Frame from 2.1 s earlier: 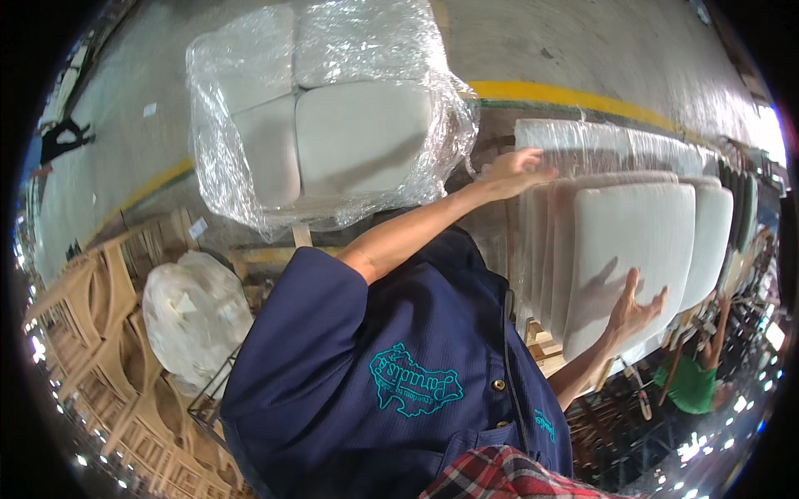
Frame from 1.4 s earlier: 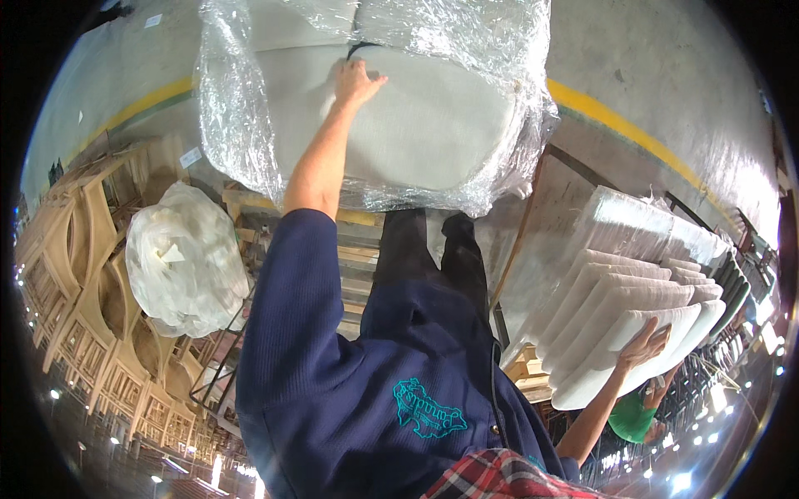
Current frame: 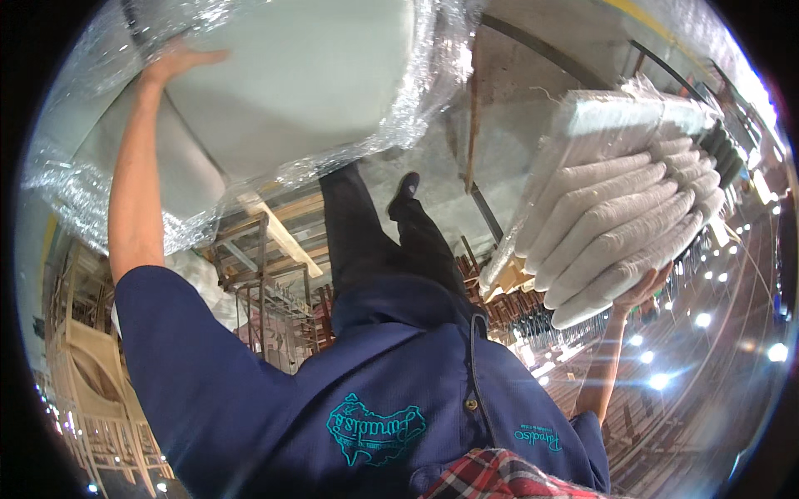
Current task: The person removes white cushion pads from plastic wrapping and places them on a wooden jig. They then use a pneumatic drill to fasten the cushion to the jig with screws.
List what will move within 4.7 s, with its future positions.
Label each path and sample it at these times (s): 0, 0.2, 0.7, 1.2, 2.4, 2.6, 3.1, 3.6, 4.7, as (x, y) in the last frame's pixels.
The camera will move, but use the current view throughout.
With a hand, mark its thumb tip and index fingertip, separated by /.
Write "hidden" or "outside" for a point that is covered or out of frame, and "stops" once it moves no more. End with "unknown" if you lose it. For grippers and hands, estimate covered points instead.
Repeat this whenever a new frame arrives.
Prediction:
pair of white cushion pads: (293, 81) (294, 81) (290, 81) (289, 84) (317, 124) (323, 145) (308, 183) (333, 205) (328, 186)
left hand: (219, 56)/(196, 35) (213, 48)/(195, 35) (212, 30)/(187, 19) (204, 20)/(179, 15) (229, 142)/(169, 98) (245, 177)/(177, 132) (293, 228)/(209, 196) (317, 267)/(260, 265) (233, 211)/(253, 200)
right hand: (639, 274)/(665, 260) (636, 274)/(664, 262) (627, 269)/(658, 271) (625, 271)/(658, 269) (652, 246)/(666, 245) (650, 252)/(670, 259) (379, 171)/(335, 94) (379, 231)/(352, 198) (403, 123)/(392, 121)

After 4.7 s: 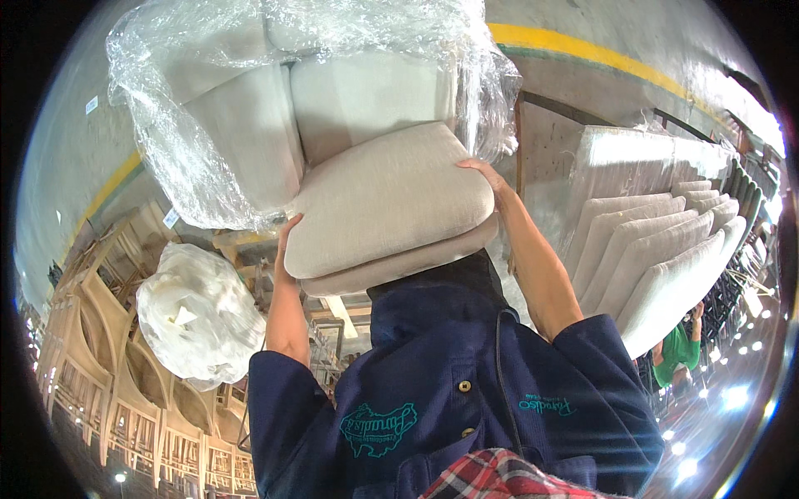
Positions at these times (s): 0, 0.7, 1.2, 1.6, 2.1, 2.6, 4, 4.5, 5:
pair of white cushion pads: (390, 210) (604, 247) (702, 312) (691, 291) (689, 311) stops
left hand: (300, 216)/(318, 216) (316, 317)/(339, 264) (696, 345)/(700, 308) (628, 359)/(631, 324) (540, 283)/(539, 255) (533, 322)/(538, 293) (355, 104)/(335, 105) (298, 42)/(298, 48) (274, 32)/(287, 30)
right hand: (458, 162)/(449, 167) (672, 337)/(674, 245) (722, 332)/(726, 321) (714, 291)/(716, 294) (604, 359)/(612, 359) (402, 340)/(404, 336) (466, 219)/(474, 204) (403, 73)/(412, 68) (463, 10)/(461, 10)

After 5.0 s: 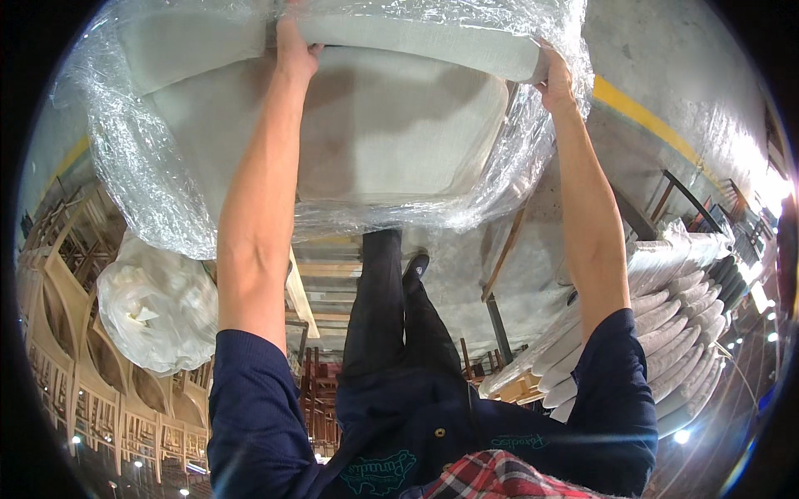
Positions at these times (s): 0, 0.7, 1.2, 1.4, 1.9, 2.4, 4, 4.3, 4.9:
pair of white cushion pads: (418, 37) (424, 61) (408, 208) (409, 208) (427, 292) outside (663, 422) stops
left hand: outside (297, 18)/(304, 29) (287, 260)/(298, 248) (277, 241)/(294, 233) (277, 286)/(281, 267) outside (581, 442)/(593, 420) (545, 424)/(558, 410) (474, 435)/(486, 426)
right hand: (543, 43)/(536, 39) (558, 65)/(545, 59) (494, 257)/(489, 243) (507, 235)/(491, 225) (505, 305)/(508, 271) outside/(651, 481) (519, 416)/(518, 413) (405, 369)/(401, 366) (383, 356)/(374, 345)

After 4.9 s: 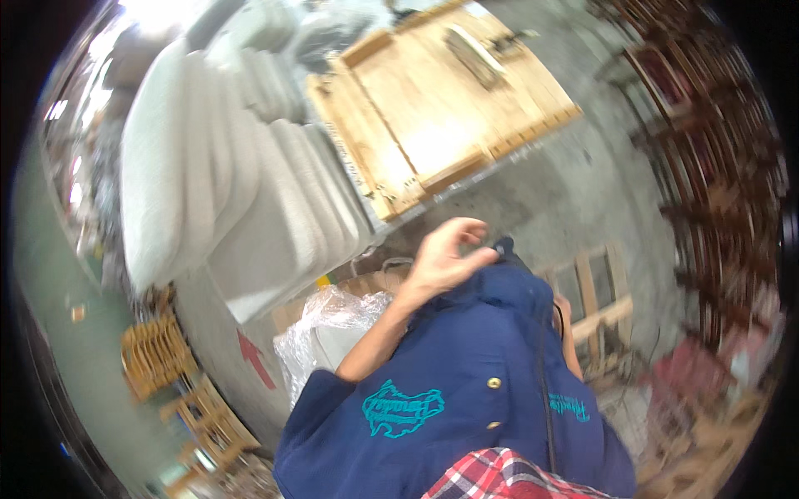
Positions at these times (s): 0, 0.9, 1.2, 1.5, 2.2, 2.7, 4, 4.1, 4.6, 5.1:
white cushion pad: (152, 162) (152, 162) (152, 162) (152, 162) (152, 162) (152, 162) (152, 162) (152, 162) (152, 179) (144, 200)
left hand: (491, 256)/(482, 224) (666, 147)/(659, 132) (682, 98)/(674, 85) (643, 71)/(625, 62) (603, 51)/(584, 54) (534, 58)/(516, 69) (503, 139)/(509, 170) (500, 142)/(508, 172) (501, 140)/(513, 167) (495, 134)/(508, 164)
right hand: (547, 292)/(546, 296) (638, 247)/(636, 253) (666, 209)/(663, 213) (657, 158)/(652, 161) (604, 70)/(603, 75) (552, 49)/(556, 52) (444, 22)/(431, 23) (422, 14)/(405, 13) (186, 112)/(137, 119) (130, 109)/(130, 121)

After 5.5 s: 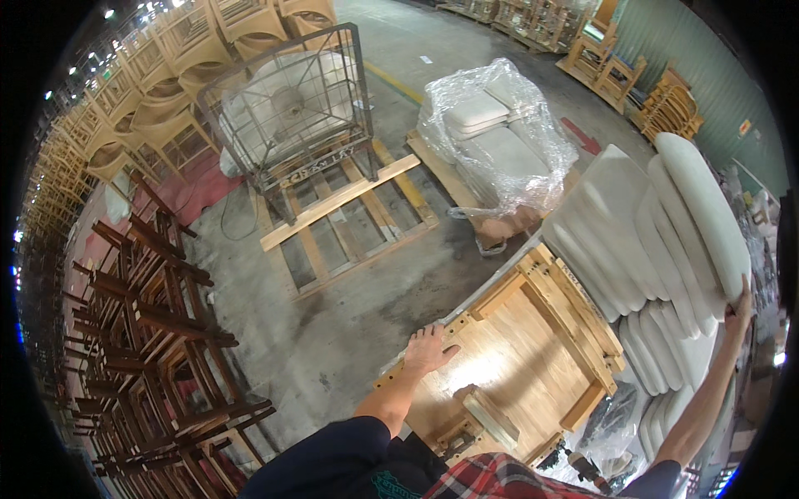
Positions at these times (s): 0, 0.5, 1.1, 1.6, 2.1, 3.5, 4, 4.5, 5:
white cushion pad: (705, 218) (714, 236) (731, 274) (684, 372) (609, 441) (555, 404) (543, 399) (542, 398) (544, 388)
left hand: (457, 349)/(439, 326) (457, 335)/(439, 304) (693, 236)/(665, 239) (611, 285)/(603, 268) (530, 435)/(564, 391) (515, 411)/(538, 414) (485, 429)/(519, 402) (493, 396)/(510, 352) (496, 388)/(514, 348)
right hand: (744, 275)/(737, 275) (723, 283)/(718, 294) (731, 285)/(721, 278) (600, 404)/(601, 383) (564, 415)/(538, 372) (591, 470)/(588, 459) (542, 421)/(562, 426) (524, 416)/(563, 410) (524, 410)/(562, 404)

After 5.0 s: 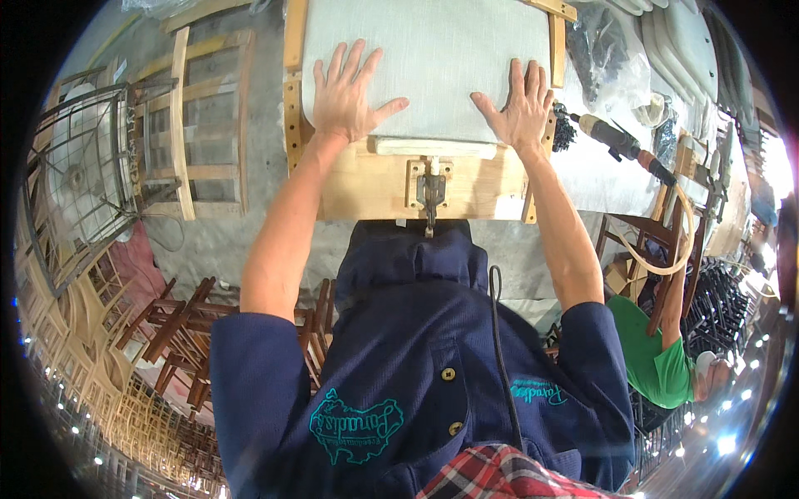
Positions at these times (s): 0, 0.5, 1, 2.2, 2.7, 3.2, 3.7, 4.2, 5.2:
white cushion pad: (424, 69) (425, 56) hidden (428, 40) (426, 45) (422, 45) (427, 52) (426, 60) (433, 65)
right hand: (471, 97)/(515, 61) (472, 88)/(512, 55) (455, 16)/outside (471, 68)/(519, 40) (477, 68)/(530, 54) (456, 60)/(512, 39) (447, 84)/(486, 59) (450, 78)/(489, 56) (451, 161)/(465, 140)

